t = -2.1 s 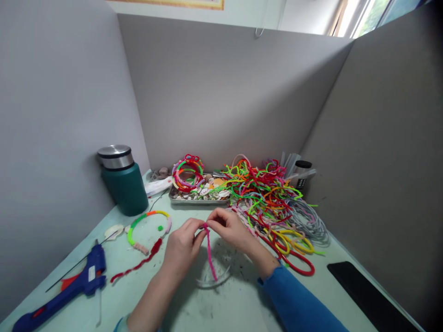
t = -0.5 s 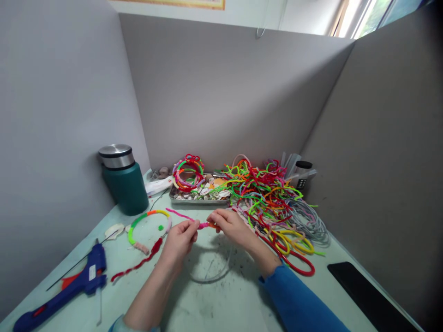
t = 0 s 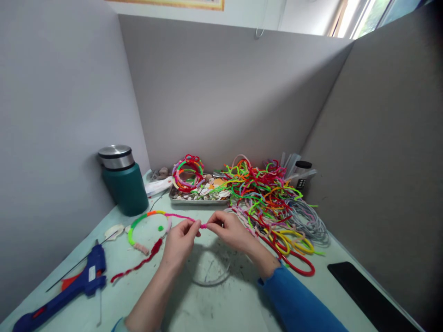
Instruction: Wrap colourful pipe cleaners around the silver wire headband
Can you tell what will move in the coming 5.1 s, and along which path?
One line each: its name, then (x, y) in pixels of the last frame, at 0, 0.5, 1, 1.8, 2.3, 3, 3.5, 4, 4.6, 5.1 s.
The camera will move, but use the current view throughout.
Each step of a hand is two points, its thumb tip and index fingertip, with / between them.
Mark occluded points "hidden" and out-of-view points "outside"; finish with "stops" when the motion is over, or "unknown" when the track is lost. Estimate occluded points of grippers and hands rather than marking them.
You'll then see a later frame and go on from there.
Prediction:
pink pipe cleaner: (190, 219) (195, 213) (199, 221) (205, 243) (204, 243) (199, 234) (190, 219) (193, 222) (198, 213) (200, 220)
left hand: (201, 221)/(199, 234) (200, 227)/(206, 218) (203, 225)/(205, 222) (206, 223)/(204, 234) (205, 231)/(206, 231) (208, 225)/(208, 227) (204, 222)/(203, 237) (200, 220)/(203, 237) (200, 226)/(205, 217) (202, 225)/(206, 221)

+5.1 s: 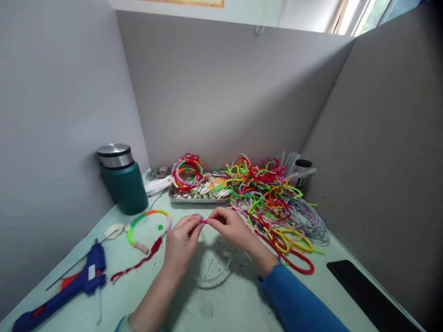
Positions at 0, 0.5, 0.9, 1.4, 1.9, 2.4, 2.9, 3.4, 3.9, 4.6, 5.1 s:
pink pipe cleaner: (199, 219) (201, 222) (201, 238) (201, 234) (206, 236) (206, 226) (205, 224) (196, 220) (200, 215) (201, 221) (204, 224)
left hand: (202, 224)/(206, 219) (202, 223)/(204, 225) (205, 222)/(202, 232) (201, 227)/(206, 221) (201, 228)/(204, 224) (202, 227)/(206, 222) (204, 225)/(203, 225) (202, 221)/(199, 232) (201, 220)/(200, 223) (201, 224)/(206, 218) (201, 223)/(206, 219)

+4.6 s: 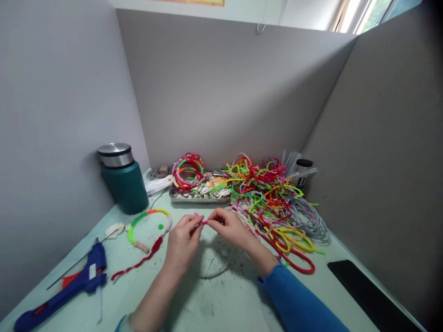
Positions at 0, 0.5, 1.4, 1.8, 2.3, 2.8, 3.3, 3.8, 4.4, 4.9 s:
pink pipe cleaner: (201, 220) (205, 223) (206, 231) (206, 232) (206, 229) (201, 218) (197, 219) (203, 215) (202, 220) (203, 221)
left hand: (202, 224)/(206, 218) (202, 223)/(206, 219) (204, 222)/(204, 222) (206, 227)/(205, 218) (201, 228)/(206, 220) (205, 222)/(203, 230) (201, 219)/(201, 232) (201, 225)/(208, 218) (202, 223)/(205, 218) (202, 223)/(204, 223)

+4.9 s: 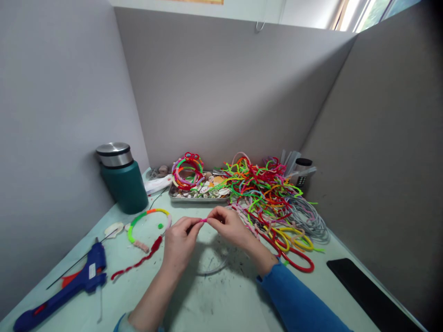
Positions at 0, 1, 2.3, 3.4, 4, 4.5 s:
pink pipe cleaner: (203, 220) (204, 229) (207, 229) (199, 224) (203, 218) (202, 220)
left hand: (202, 222)/(204, 222) (204, 223)/(205, 227) (203, 227)/(206, 224) (201, 221)/(201, 232) (199, 219)/(200, 223) (200, 226)/(205, 219)

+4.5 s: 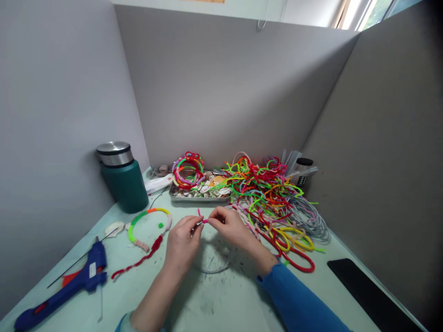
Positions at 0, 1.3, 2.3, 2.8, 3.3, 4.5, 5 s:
left hand: (200, 225)/(205, 219) (207, 228)/(208, 230) (205, 222)/(205, 229) (199, 217)/(203, 233) (201, 220)/(203, 220) stops

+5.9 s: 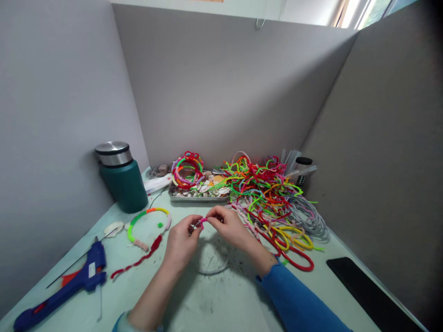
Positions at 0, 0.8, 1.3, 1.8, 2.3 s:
left hand: (203, 226)/(203, 219) (202, 220)/(202, 229) (199, 217)/(199, 220) (199, 222)/(205, 217) (200, 224)/(204, 217)

